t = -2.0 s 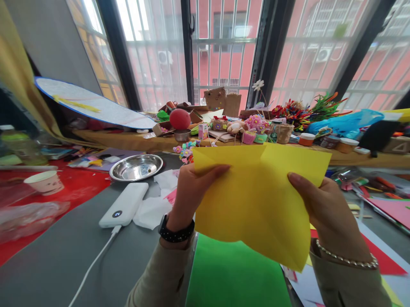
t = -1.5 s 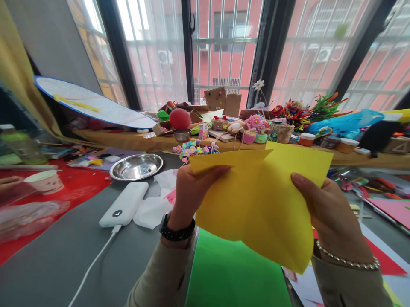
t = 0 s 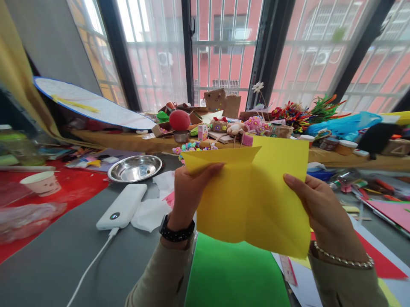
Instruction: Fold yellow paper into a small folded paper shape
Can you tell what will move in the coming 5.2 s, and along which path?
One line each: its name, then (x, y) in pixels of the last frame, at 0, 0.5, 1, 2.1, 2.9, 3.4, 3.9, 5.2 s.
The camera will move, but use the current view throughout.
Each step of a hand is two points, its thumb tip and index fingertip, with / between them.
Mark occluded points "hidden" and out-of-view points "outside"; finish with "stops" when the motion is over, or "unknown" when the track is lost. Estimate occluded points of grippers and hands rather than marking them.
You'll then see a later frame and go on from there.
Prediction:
yellow paper sheet: (251, 194) (252, 186) (251, 192) (247, 179) (257, 188) (254, 185) (257, 192) (251, 160)
left hand: (222, 164)/(219, 163) (226, 167)/(222, 162) (225, 166)/(221, 163) (221, 171)/(223, 165) (223, 170)/(222, 171) stops
right hand: (284, 179)/(279, 175) (287, 178)/(282, 172) (286, 176)/(280, 171) (283, 179)/(280, 173) (295, 174)/(290, 169) (295, 179)/(289, 172) (289, 178)/(285, 173) (274, 176)/(272, 177)

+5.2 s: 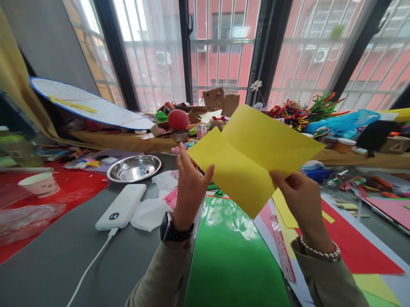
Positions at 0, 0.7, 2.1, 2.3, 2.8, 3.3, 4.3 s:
yellow paper sheet: (250, 159) (254, 190) (270, 215) (271, 217) (272, 216) (275, 255) (262, 262)
right hand: (272, 175)/(271, 175) (271, 188)/(268, 184) (272, 198)/(264, 192) (273, 198)/(263, 193) (274, 196)/(264, 191) (270, 220)/(262, 224) (265, 214)/(261, 219)

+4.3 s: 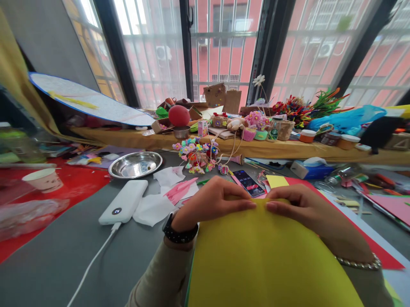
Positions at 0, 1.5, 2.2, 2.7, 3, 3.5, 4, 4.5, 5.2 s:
yellow paper sheet: (264, 256) (267, 260) (267, 257) (264, 250) (263, 249) (251, 224) (264, 207) (264, 201) (255, 184)
left hand: (255, 207)/(254, 211) (263, 213)/(265, 218) (256, 213)/(246, 211) (255, 211)/(245, 211) (255, 209)/(243, 210) (233, 176)/(226, 178) (234, 176)/(235, 178) (233, 173)/(233, 175) (236, 171)/(235, 165)
right hand: (267, 209)/(263, 214) (273, 209)/(272, 225) (276, 218)/(274, 217) (276, 214)/(274, 212) (273, 209)/(272, 210) (274, 182)/(267, 179) (269, 178)/(266, 178) (274, 174)/(270, 173) (292, 168)/(287, 162)

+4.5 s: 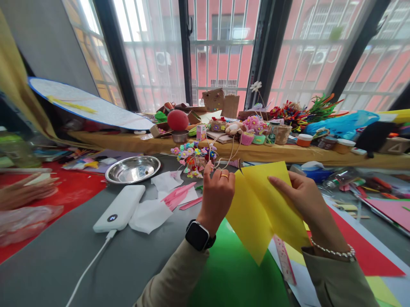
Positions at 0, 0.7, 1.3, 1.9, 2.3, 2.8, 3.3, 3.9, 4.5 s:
yellow paper sheet: (263, 207) (253, 190) (262, 184) (258, 185) (251, 179) (247, 183) (248, 186) (252, 203) (255, 203)
left hand: (231, 179)/(231, 180) (234, 177)/(233, 171) (234, 183)/(238, 181) (230, 182)/(234, 184) (227, 181)/(230, 181) (223, 170)/(223, 166) (222, 173)/(222, 166) (223, 176)/(222, 171) (226, 176)/(224, 173)
right hand: (272, 179)/(268, 179) (289, 174)/(285, 168) (200, 252)/(201, 218) (187, 256)/(188, 224) (247, 200)/(241, 191) (288, 171)/(290, 159) (288, 184)/(281, 178) (299, 180)/(293, 175) (299, 177)/(292, 172)

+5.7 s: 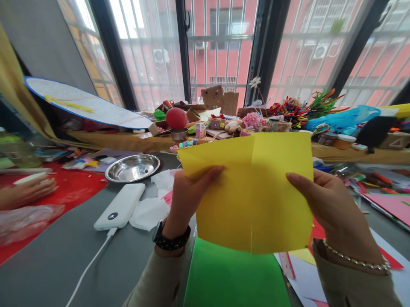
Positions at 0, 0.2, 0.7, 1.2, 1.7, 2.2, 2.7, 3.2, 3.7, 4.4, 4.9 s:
yellow paper sheet: (252, 193) (254, 198) (248, 189) (250, 190) (253, 191) (251, 189) (251, 169) (256, 174) (255, 173) (259, 178) (257, 175)
left hand: (222, 169)/(219, 164) (221, 169)/(218, 165) (220, 173)/(220, 167) (223, 175)/(222, 173) (226, 176)/(224, 175) (225, 175)/(225, 172) (229, 175)/(228, 169) stops
right hand: (289, 178)/(284, 174) (286, 175)/(281, 171) (282, 173)/(279, 169) (284, 170)/(281, 167) (284, 171)/(280, 169) (282, 170)/(277, 167) (288, 171)/(286, 164) (291, 169)/(287, 166) (288, 171)/(284, 167) stops

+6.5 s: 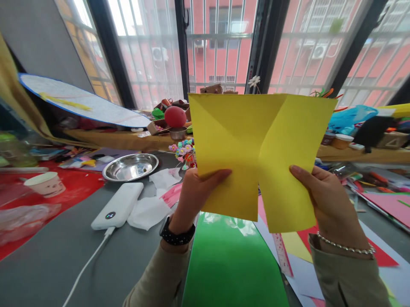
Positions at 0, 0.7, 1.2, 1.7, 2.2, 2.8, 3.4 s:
right hand: (291, 169)/(288, 165) (288, 168)/(286, 164) (286, 168)/(284, 164) (282, 168)/(280, 167) (279, 169)/(277, 166) (289, 166)/(289, 161) (288, 171)/(286, 166)

